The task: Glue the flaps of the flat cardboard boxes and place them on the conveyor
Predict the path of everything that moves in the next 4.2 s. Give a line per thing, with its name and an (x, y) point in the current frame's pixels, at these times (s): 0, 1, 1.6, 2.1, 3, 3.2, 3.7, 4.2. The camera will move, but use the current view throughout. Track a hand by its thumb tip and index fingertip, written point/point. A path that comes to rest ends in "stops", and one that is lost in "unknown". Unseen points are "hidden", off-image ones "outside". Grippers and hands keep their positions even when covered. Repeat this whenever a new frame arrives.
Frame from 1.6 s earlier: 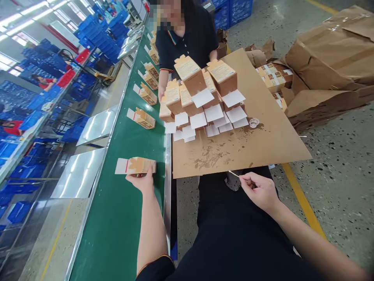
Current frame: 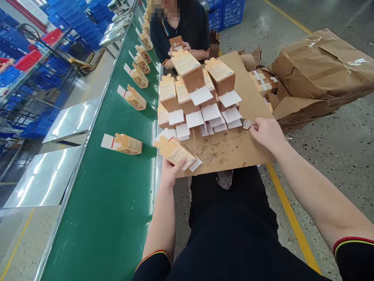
thin glue swab: (251, 125) (207, 173) (221, 180) (236, 168) (256, 123) (253, 124) (226, 150) (205, 167)
tan carton with white flaps: (176, 153) (191, 154) (171, 160) (124, 147) stops
tan carton with white flaps: hidden (161, 110) (161, 110) (161, 110) (146, 134) (160, 154) (180, 150) (186, 153)
left hand: (185, 159)/(177, 148) (199, 163)/(183, 154) (181, 162)/(162, 158) (129, 170)/(102, 178) (148, 141)/(147, 137) (166, 159)/(159, 148) (188, 157)/(178, 149) (197, 160)/(180, 151)
right hand: (252, 127)/(254, 131) (213, 176)/(216, 185) (227, 182)/(227, 189) (240, 170)/(241, 177) (264, 128)/(262, 131) (256, 124)/(254, 128) (232, 152)/(232, 155) (210, 170)/(213, 176)

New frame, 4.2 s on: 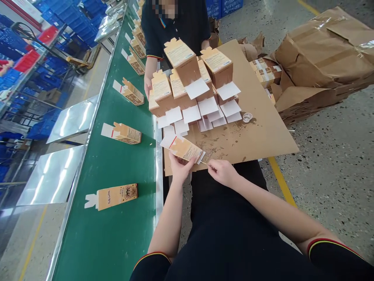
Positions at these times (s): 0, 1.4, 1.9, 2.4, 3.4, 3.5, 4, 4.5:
thin glue swab: (205, 163) (225, 162) (235, 154) (255, 124) (218, 158) (215, 162) (227, 171) (230, 172)
tan carton with white flaps: (185, 149) (118, 205) (130, 159) stops
tan carton with white flaps: (155, 104) (155, 104) (145, 108) (131, 114) (193, 146) (193, 147) (202, 150) (125, 178)
left hand: (196, 156)/(180, 147) (132, 208)/(102, 222) unknown
right hand: (210, 166)/(213, 172) (230, 164)/(233, 169) (240, 157)/(241, 162) (260, 130)/(259, 133) (221, 161)/(222, 167) (219, 164)/(221, 170) (232, 176)/(233, 182) (233, 174)/(235, 180)

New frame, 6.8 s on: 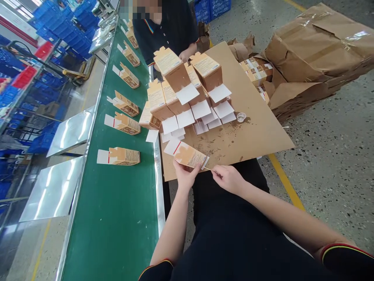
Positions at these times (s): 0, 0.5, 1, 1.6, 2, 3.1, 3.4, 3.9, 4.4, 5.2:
thin glue swab: (209, 169) (221, 179) (224, 172) (231, 159) (249, 119) (206, 165) (214, 168) (222, 175) (227, 168) (247, 157)
tan carton with white flaps: (188, 155) (194, 157) (120, 191) (120, 147) stops
tan carton with white flaps: (149, 118) (149, 118) (149, 118) (152, 118) (131, 135) (182, 154) (187, 157) (190, 156) (107, 194) (107, 177)
left hand: (201, 162)/(184, 157) (205, 163)/(188, 159) (141, 185)/(116, 195) (147, 113)/(146, 117) (138, 143)/(133, 142) (196, 159)/(182, 153) (201, 161)/(183, 155) (202, 161)/(185, 155) (132, 183)/(111, 194) (149, 114)/(151, 119)
right hand: (214, 172)/(217, 179) (227, 182)/(228, 188) (228, 174)/(230, 180) (236, 161)/(237, 165) (252, 122)/(253, 126) (210, 167)/(213, 173) (219, 171)/(221, 178) (228, 179)/(230, 186) (232, 170)/(234, 175) (253, 161)/(252, 165)

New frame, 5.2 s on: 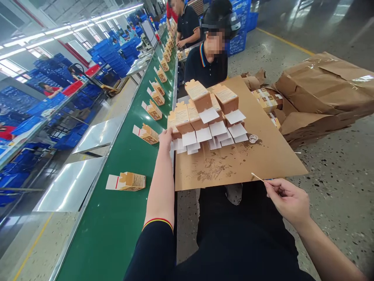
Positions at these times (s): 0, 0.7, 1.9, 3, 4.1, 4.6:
thin glue swab: (258, 177) (217, 177) (240, 195) (259, 176) (221, 179) (217, 185)
tan carton with white flaps: (173, 125) (192, 166) (187, 171) (148, 151) stops
tan carton with white flaps: (183, 119) (183, 119) (183, 119) hidden (194, 164) (198, 168)
left hand: (169, 127)/(169, 132) (199, 172)/(186, 165) (196, 178)/(178, 174) unknown
right hand: (264, 181)/(263, 186) (221, 181)/(224, 188) (246, 199)/(247, 206) (264, 179)/(263, 184) (228, 181)/(229, 187) (223, 189)/(226, 199)

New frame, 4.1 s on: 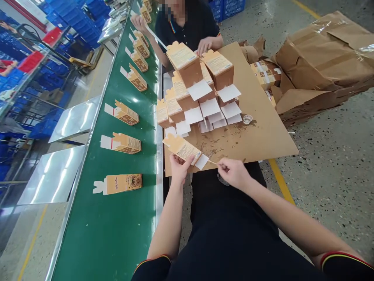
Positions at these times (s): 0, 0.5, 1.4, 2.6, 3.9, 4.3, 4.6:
thin glue swab: (213, 162) (209, 169) (237, 171) (261, 140) (209, 169) (223, 172) (226, 177)
tan carton with white flaps: (183, 149) (188, 153) (146, 173) (137, 146) stops
tan carton with white flaps: (174, 107) (174, 107) (174, 107) (156, 112) (193, 154) (200, 155) (201, 156)
left hand: (193, 155)/(179, 152) (200, 161)/(183, 152) (171, 168)/(155, 168) (155, 122)/(155, 122) (201, 162)/(186, 152) (204, 164)/(185, 155) (204, 164)/(186, 157)
right hand: (220, 164)/(221, 169) (215, 172)/(218, 181) (240, 174)/(241, 177) (264, 142)/(264, 149) (215, 171)/(217, 179) (229, 177)/(229, 184) (233, 181)/(233, 188)

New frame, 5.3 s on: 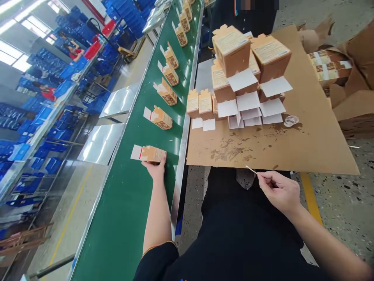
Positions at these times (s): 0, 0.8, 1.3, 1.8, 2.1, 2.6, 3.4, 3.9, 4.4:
thin glue swab: (252, 170) (284, 161) (309, 155) (291, 121) (241, 156) (227, 162) (247, 173) (256, 166) (257, 164)
tan carton with white flaps: (151, 155) (164, 127) stops
tan carton with white flaps: (193, 104) (193, 104) (178, 109) (207, 141) (212, 141) (215, 143) (210, 144) (149, 153) (150, 145)
left hand: (165, 155)/(148, 158) (170, 128)/(167, 126) (178, 113)/(178, 110) (214, 149)/(202, 137) (218, 150)/(204, 138) (222, 154)/(206, 142) (215, 154)/(199, 145) (161, 157)/(140, 161) unknown

